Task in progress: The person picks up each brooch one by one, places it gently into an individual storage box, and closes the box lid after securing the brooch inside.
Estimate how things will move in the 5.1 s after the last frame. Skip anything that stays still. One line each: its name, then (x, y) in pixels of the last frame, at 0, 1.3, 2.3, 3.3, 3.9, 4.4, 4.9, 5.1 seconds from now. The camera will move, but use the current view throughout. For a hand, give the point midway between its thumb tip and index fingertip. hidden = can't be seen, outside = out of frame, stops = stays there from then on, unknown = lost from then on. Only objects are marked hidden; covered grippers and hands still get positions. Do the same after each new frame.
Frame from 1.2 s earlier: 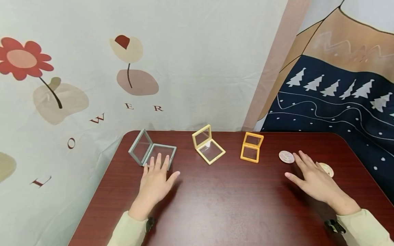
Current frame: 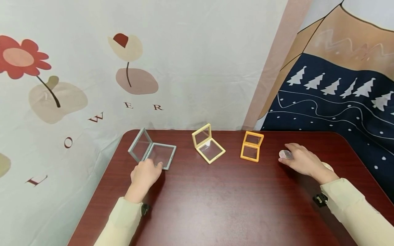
grey square display box: (152, 150) (153, 151) (157, 155) (160, 161) (164, 165) (167, 169) (169, 173) (170, 173)
pale pink round brooch: (286, 155) (285, 155) (289, 148) (284, 146) (272, 150) (256, 152) (241, 156) (234, 158)
left hand: (152, 168) (149, 168) (149, 172) (150, 181) (152, 183) stops
right hand: (278, 152) (281, 156) (283, 147) (277, 145) (265, 148) (249, 151) (233, 156) (227, 158)

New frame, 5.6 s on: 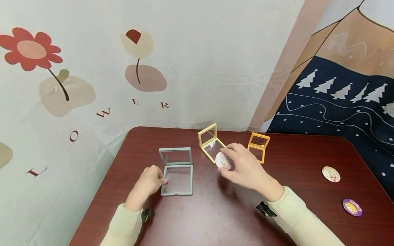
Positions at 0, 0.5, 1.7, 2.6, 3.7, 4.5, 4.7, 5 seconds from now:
grey square display box: (177, 173) (179, 175) (183, 176) (183, 176) (183, 178) (183, 178) (183, 180) (182, 182)
pale pink round brooch: (223, 161) (204, 168) (183, 182) stops
right hand: (215, 161) (197, 168) (175, 183) (175, 185) (188, 159) (190, 159) (189, 162) (188, 169)

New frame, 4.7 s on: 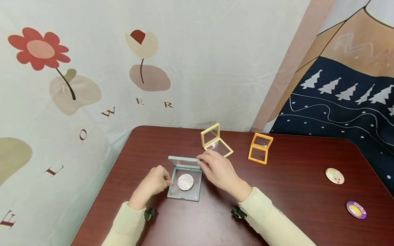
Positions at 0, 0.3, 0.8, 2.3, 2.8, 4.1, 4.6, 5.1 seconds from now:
left hand: (165, 185) (165, 185) (162, 186) (161, 194) (161, 195) (158, 194) (167, 176) (187, 157)
right hand: (192, 161) (191, 169) (190, 185) (194, 200) (195, 200) (236, 178) (277, 172) (299, 171)

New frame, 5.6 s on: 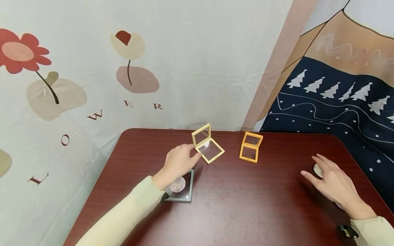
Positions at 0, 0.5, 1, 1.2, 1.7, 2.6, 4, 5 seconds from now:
pale yellow square display box: (207, 144) (207, 144) (208, 145) (207, 145) (208, 145) (209, 147) (214, 154) (217, 160)
cream patterned round brooch: (321, 171) (321, 171) (321, 171) (321, 169) (320, 169) (318, 166) (309, 160) (291, 158)
left hand: (193, 151) (198, 158) (199, 158) (199, 157) (199, 157) (201, 159) (202, 167) (204, 173)
right hand: (303, 165) (309, 167) (312, 169) (314, 168) (316, 168) (315, 168) (302, 160) (285, 157)

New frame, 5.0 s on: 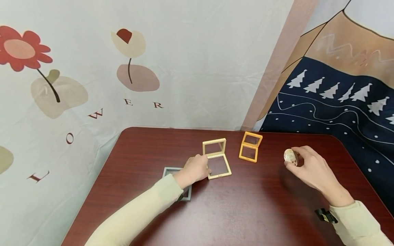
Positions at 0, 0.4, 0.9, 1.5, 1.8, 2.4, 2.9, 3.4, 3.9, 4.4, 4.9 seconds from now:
pale yellow square display box: (217, 159) (217, 161) (218, 165) (218, 167) (219, 168) (221, 172) stops
cream patterned round brooch: (291, 157) (283, 157) (268, 160) (255, 162) (250, 164) (235, 168) (225, 177) (220, 178) stops
left hand: (203, 172) (204, 173) (204, 178) (204, 180) (204, 181) (204, 185) stops
right hand: (284, 156) (276, 157) (262, 159) (249, 162) (244, 163) (229, 168) (219, 177) (215, 179) (213, 181) (223, 171) (227, 158)

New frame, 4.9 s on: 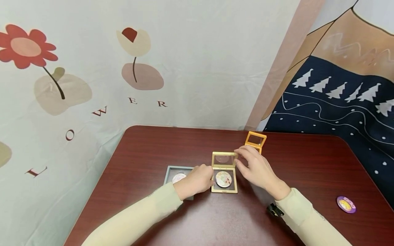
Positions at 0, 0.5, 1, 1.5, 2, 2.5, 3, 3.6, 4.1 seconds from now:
right hand: (230, 157) (230, 158) (229, 167) (231, 177) (230, 185) (230, 190) stops

